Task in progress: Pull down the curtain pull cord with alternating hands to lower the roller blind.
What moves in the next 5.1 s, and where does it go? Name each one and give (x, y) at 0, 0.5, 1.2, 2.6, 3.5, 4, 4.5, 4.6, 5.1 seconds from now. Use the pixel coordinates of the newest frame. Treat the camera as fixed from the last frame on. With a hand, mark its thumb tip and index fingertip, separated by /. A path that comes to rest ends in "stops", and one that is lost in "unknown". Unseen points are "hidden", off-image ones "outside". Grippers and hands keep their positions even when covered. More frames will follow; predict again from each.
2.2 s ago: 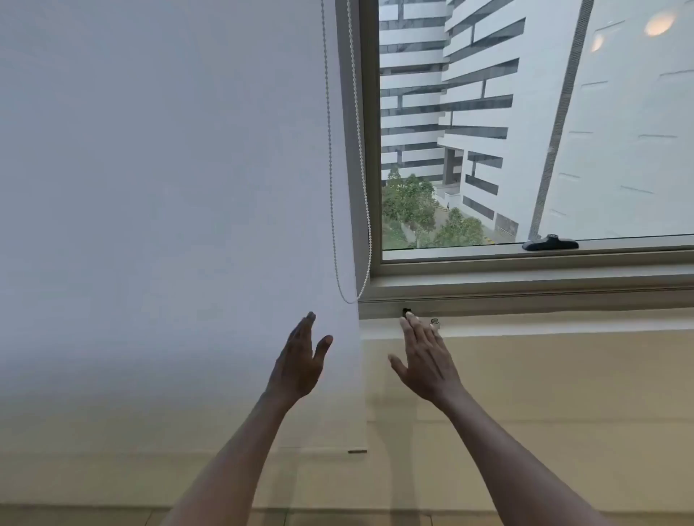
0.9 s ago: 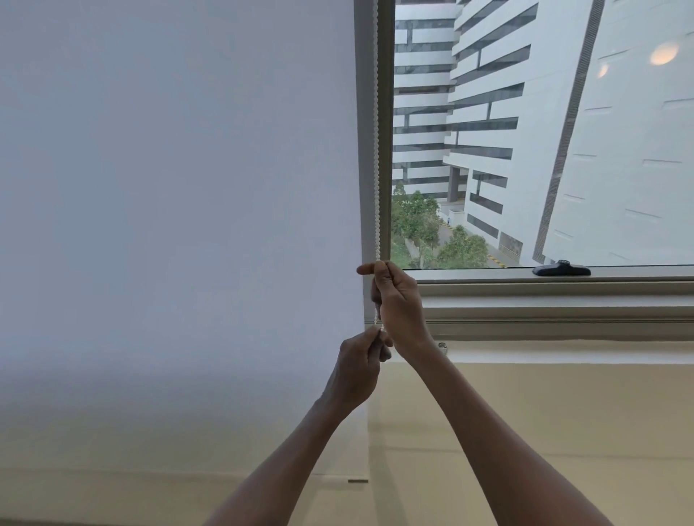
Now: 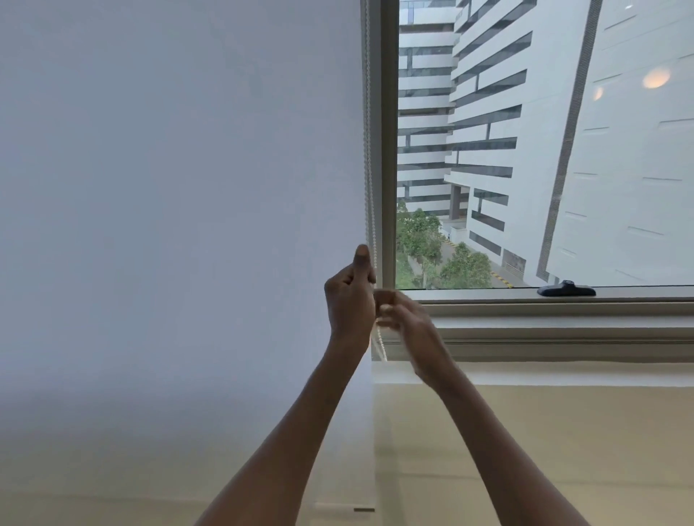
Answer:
white beaded pull cord: (368, 212) (383, 195) (380, 195) (379, 193) (364, 181) (369, 186) (357, 188) (358, 188) (343, 181)
white roller blind: (184, 252) (183, 249) (185, 239) (185, 215) (182, 208) (181, 206) (175, 195) stops
left hand: (363, 248)/(373, 288) (373, 280)/(373, 322) (355, 145)/(405, 168) (338, 197)/(390, 208) (357, 188)/(374, 208) (359, 229)/(362, 264) (324, 146)/(382, 159) (336, 134)/(386, 156) (332, 153)/(343, 186)
right hand: (381, 306)/(366, 304) (376, 204)/(352, 212) (377, 273)/(374, 291) (379, 220)/(371, 242) (388, 143)/(350, 157) (361, 151)/(350, 167) (355, 241)/(348, 264) (353, 245)/(346, 265) (369, 221)/(345, 235)

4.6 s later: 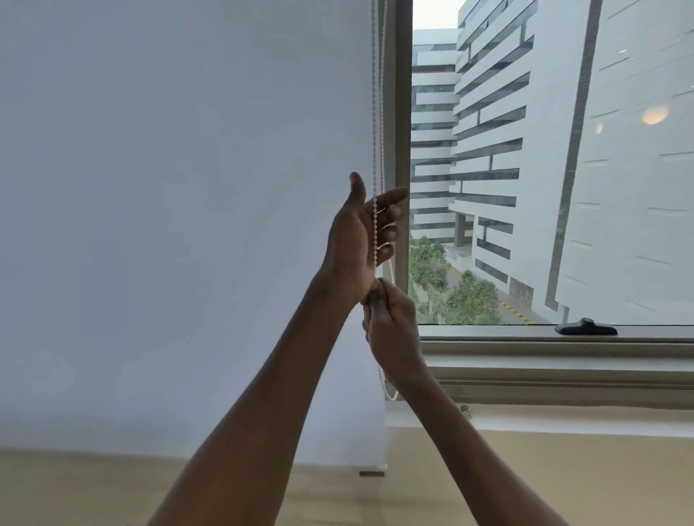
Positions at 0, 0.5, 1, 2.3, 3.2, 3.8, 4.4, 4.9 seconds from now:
white beaded pull cord: (375, 228) (358, 219) (389, 214) (360, 212) (391, 213) (381, 211) (384, 210) (401, 205)
white roller blind: (190, 231) (190, 231) (185, 215) (183, 202) (179, 192) (168, 171) (152, 160) (141, 155)
left hand: (357, 178)/(407, 200) (352, 196)/(363, 229) (381, 282)/(385, 321) (357, 223)/(372, 249) (380, 284)/(403, 320) (367, 193)/(395, 212) (382, 235)/(403, 259) (387, 262)/(395, 304)
right hand: (371, 287)/(365, 308) (387, 262)/(364, 277) (386, 201)/(365, 219) (393, 275)/(364, 279) (392, 205)/(382, 237) (386, 292)/(384, 321) (410, 192)/(371, 202) (408, 169)/(384, 189)

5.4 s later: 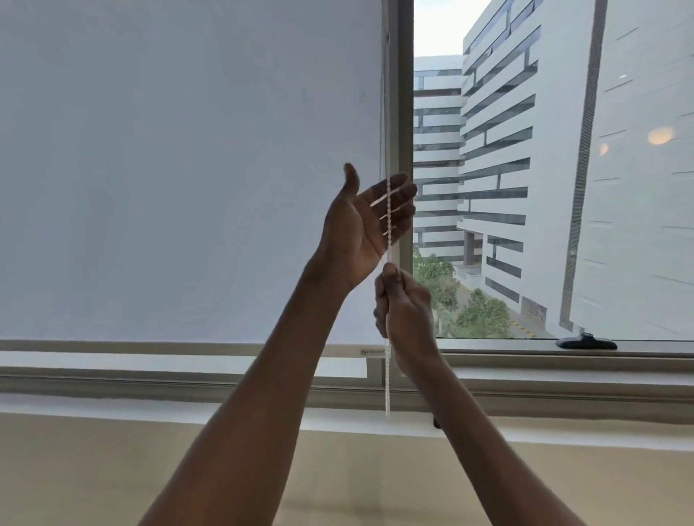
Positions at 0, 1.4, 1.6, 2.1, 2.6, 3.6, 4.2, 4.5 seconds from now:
white beaded pull cord: (389, 228) (391, 220) (395, 220) (371, 217) (364, 228) (384, 229) (375, 228) (379, 219)
white roller blind: (192, 176) (199, 166) (209, 168) (210, 160) (216, 168) (209, 144) (192, 134) (180, 120)
left hand: (355, 171)/(410, 187) (388, 277)/(397, 299) (369, 278)/(394, 287) (356, 186)/(384, 203) (359, 223)/(374, 244) (352, 187)/(401, 196) (365, 170)/(376, 186) (379, 229)/(393, 250)
right hand: (389, 263)/(378, 292) (380, 206)/(375, 231) (384, 208)/(383, 240) (374, 280)/(371, 301) (400, 236)/(377, 233) (385, 248)/(376, 276) (382, 254)/(378, 279) (403, 172)/(367, 185)

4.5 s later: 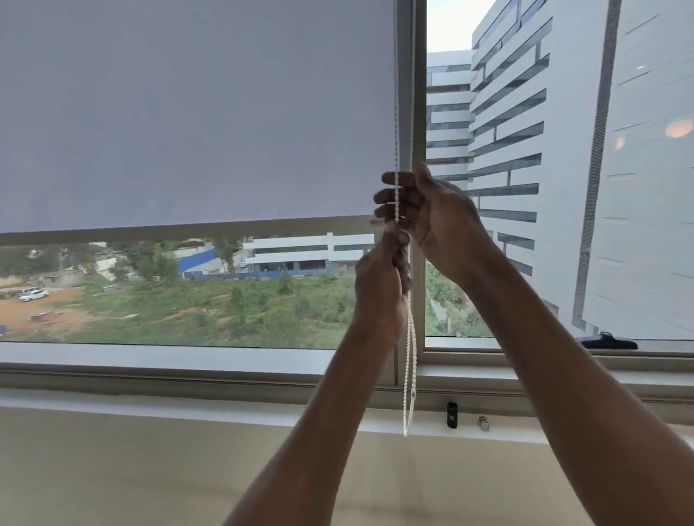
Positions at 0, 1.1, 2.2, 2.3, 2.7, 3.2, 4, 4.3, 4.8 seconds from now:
white beaded pull cord: (397, 217) (395, 201) (406, 212) (406, 212) (391, 208) (383, 212) (399, 214) (408, 212) (406, 210)
white roller blind: (198, 119) (208, 84) (211, 83) (211, 83) (209, 59) (208, 63) (205, 42) stops
left hand: (396, 227)/(412, 248) (377, 171)/(414, 190) (399, 255)/(405, 288) (397, 254)/(400, 287) (354, 158)/(415, 176) (373, 176)/(392, 183) (398, 256)/(409, 273) (404, 261)/(414, 285) (378, 227)/(410, 246)
right hand: (421, 169)/(384, 182) (397, 263)/(390, 286) (404, 183)/(395, 196) (403, 184)/(395, 199) (389, 258)/(381, 281) (389, 264)/(388, 285) (413, 184)/(378, 197) (410, 179)/(387, 193) (402, 217)/(392, 244)

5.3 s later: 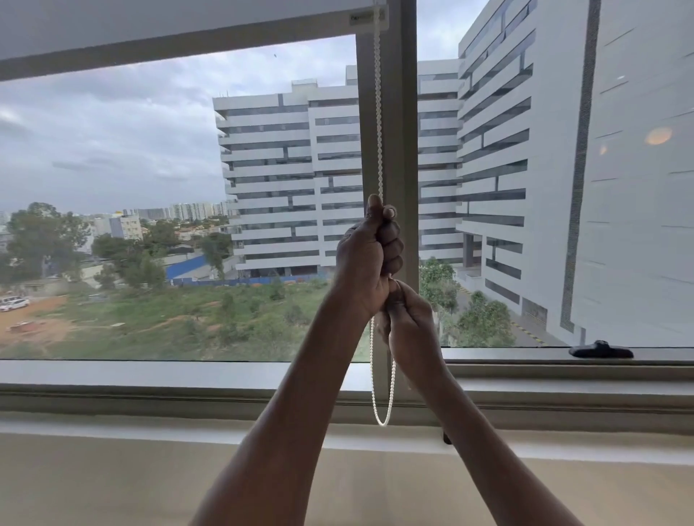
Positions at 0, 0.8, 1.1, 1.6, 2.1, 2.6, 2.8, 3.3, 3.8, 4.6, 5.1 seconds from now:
white beaded pull cord: (381, 222) (408, 214) (410, 215) (388, 221) (379, 223) (392, 225) (391, 224) (395, 216) (373, 211) (384, 221) (386, 221)
white roller blind: (191, 29) outside outside outside outside hidden hidden hidden hidden hidden hidden
left hand: (374, 197)/(390, 218) (401, 272)/(411, 307) (398, 264)/(417, 304) (353, 168)/(417, 191) (366, 184)/(383, 208) (386, 265)/(396, 300) (391, 267)/(400, 302) (362, 242)/(393, 255) (362, 183)/(385, 199) (383, 274)/(400, 306) (373, 271)/(389, 308)
right hand: (387, 291)/(385, 313) (411, 180)/(390, 197) (409, 179)/(400, 209) (383, 279)/(374, 310) (382, 283)/(383, 305) (393, 191)/(364, 210) (387, 198)/(382, 212) (394, 233)/(389, 250) (381, 281)/(379, 303) (378, 184)/(343, 205) (394, 188)/(378, 221)

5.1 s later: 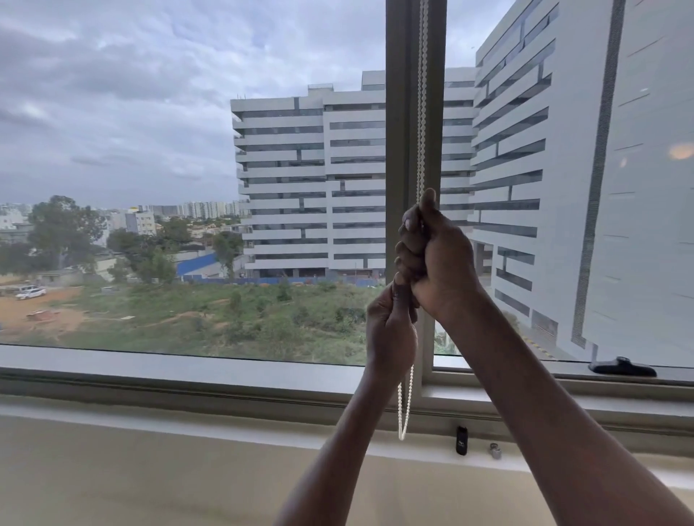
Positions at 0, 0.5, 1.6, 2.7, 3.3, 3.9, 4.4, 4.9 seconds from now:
white beaded pull cord: (418, 226) (412, 223) (413, 217) (410, 214) (403, 219) (418, 223) stops
left hand: (400, 275)/(417, 313) (373, 152)/(441, 179) (407, 274)/(424, 307) (402, 159)/(439, 170) (397, 182)/(414, 198) (416, 262)/(428, 298) (401, 255)/(429, 292) (387, 149)/(447, 175)
right hand: (427, 193)/(410, 225) (408, 261)/(402, 299) (416, 191)/(383, 211) (408, 277)/(401, 302) (434, 237)/(398, 267) (417, 180)/(390, 197) (422, 180)/(409, 212) (413, 265)/(407, 295)

